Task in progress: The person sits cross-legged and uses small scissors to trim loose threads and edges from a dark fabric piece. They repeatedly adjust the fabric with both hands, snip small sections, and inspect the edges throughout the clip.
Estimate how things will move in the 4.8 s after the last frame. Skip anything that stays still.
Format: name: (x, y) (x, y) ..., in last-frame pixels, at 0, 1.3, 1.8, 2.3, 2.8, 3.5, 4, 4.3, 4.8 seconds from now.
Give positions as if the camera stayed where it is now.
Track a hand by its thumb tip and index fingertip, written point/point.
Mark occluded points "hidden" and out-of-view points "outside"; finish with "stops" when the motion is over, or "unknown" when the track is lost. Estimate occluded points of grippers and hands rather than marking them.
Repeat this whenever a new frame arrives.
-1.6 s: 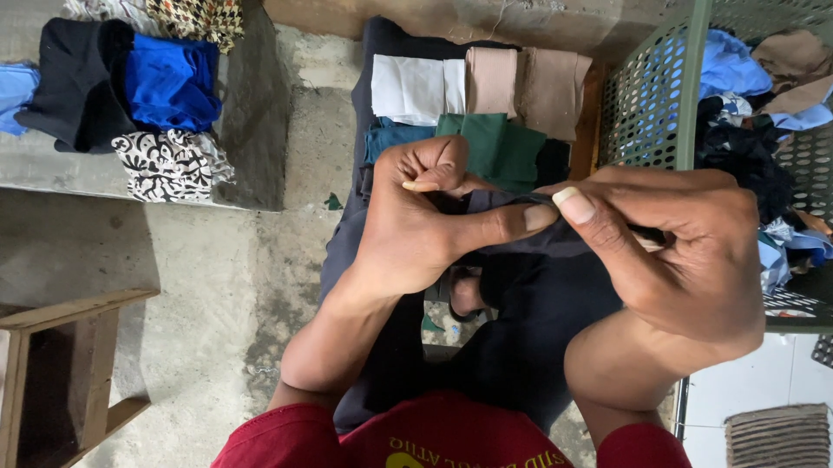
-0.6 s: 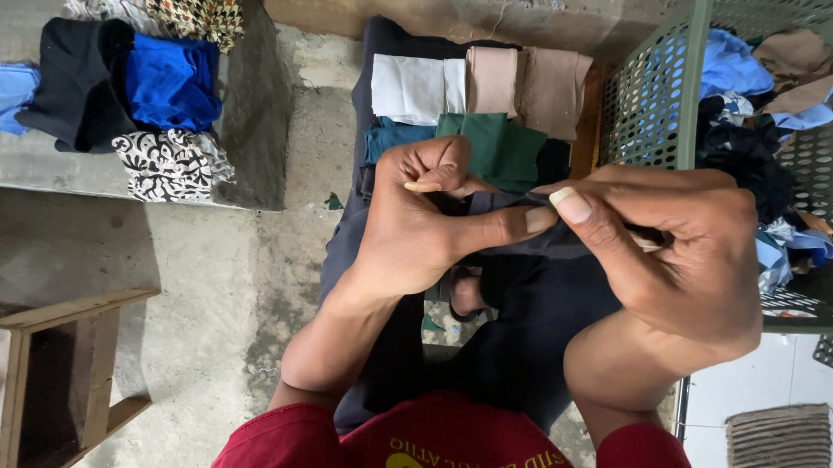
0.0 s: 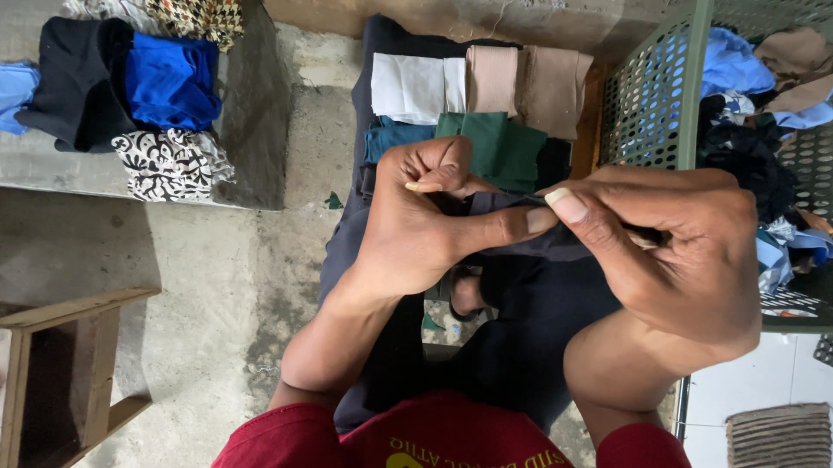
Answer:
dark fabric piece: (523, 237) (527, 236) (518, 230) (525, 226) (530, 228) (494, 218) (491, 200) (511, 171) (518, 161)
small thread snips: (635, 235) (640, 232) (626, 208) (657, 205) (655, 203) (624, 189) (608, 195) (651, 154) (665, 152)
left hand: (544, 214)/(425, 196) (548, 216)/(430, 197) (542, 200)/(424, 188) (508, 194)/(443, 170) (516, 206)/(446, 180) (507, 187)/(419, 183) (496, 172)/(435, 159) (525, 204)/(503, 139) (526, 162)/(505, 180)
right hand: (560, 196)/(552, 209) (567, 196)/(556, 205) (551, 222)/(573, 192) (575, 202)/(593, 190) (578, 201)/(584, 192) (509, 276)/(562, 139) (534, 174)/(544, 164) (571, 162)/(571, 151) (585, 159)/(587, 149)

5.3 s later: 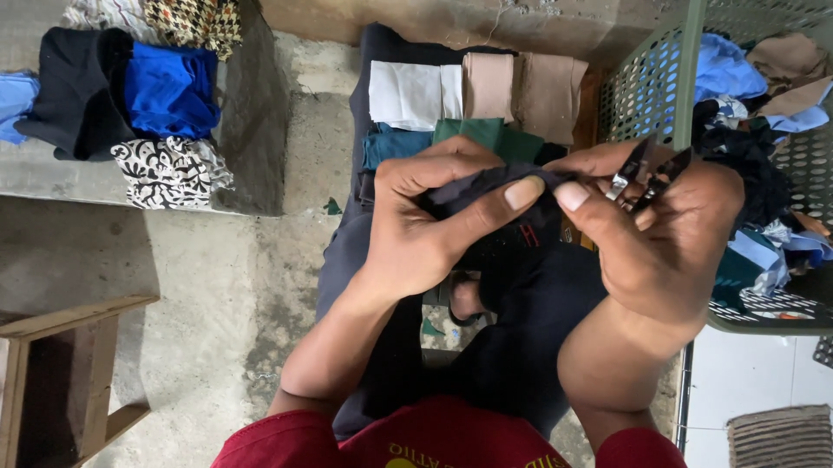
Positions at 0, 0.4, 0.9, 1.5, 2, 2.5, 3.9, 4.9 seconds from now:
dark fabric piece: (497, 198) (497, 220) (497, 224) (501, 228) stops
small thread snips: (643, 179) (637, 221) (627, 236) (626, 239) (631, 240) (636, 246) (634, 246) (626, 245)
left hand: (527, 195)/(514, 207) (518, 200)/(516, 190) (524, 201)/(517, 198) (528, 206)/(521, 203) (533, 207)/(527, 205) (532, 216)/(528, 209) (533, 214)/(532, 208) (527, 213)/(509, 238)
right hand: (564, 182)/(557, 163) (598, 189)/(649, 260) (559, 200)/(548, 168) (556, 201)/(549, 191) (559, 201)/(549, 181) (565, 212)/(555, 188) (567, 205)/(552, 188) (559, 205)/(538, 198)

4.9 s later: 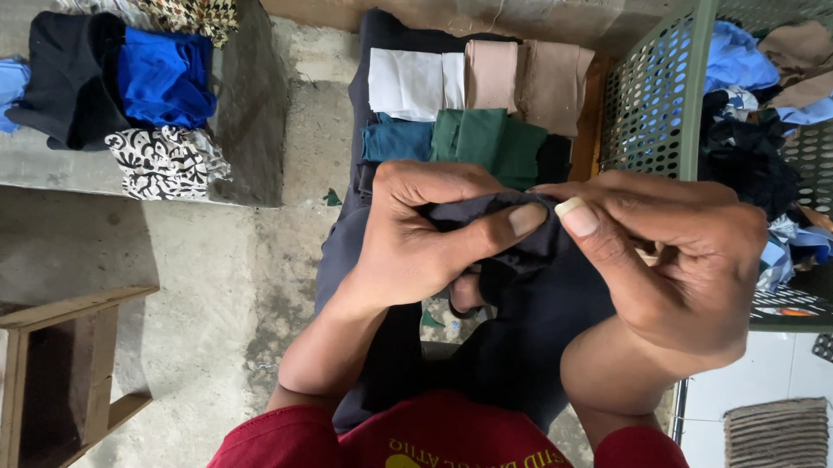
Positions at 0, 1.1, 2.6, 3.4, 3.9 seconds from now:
dark fabric piece: (505, 231) (506, 233) (509, 236) (510, 237) (524, 231)
small thread snips: (638, 244) (640, 248) (637, 251) (626, 238) (655, 230)
left hand: (534, 210)/(514, 236) (542, 214)/(497, 262) (543, 231)/(520, 256) (532, 216)/(480, 261) (510, 195)/(515, 196)
right hand: (568, 201)/(545, 194) (566, 207)/(551, 196) (562, 218)/(547, 202) (547, 232)/(559, 197) (572, 221)/(585, 195)

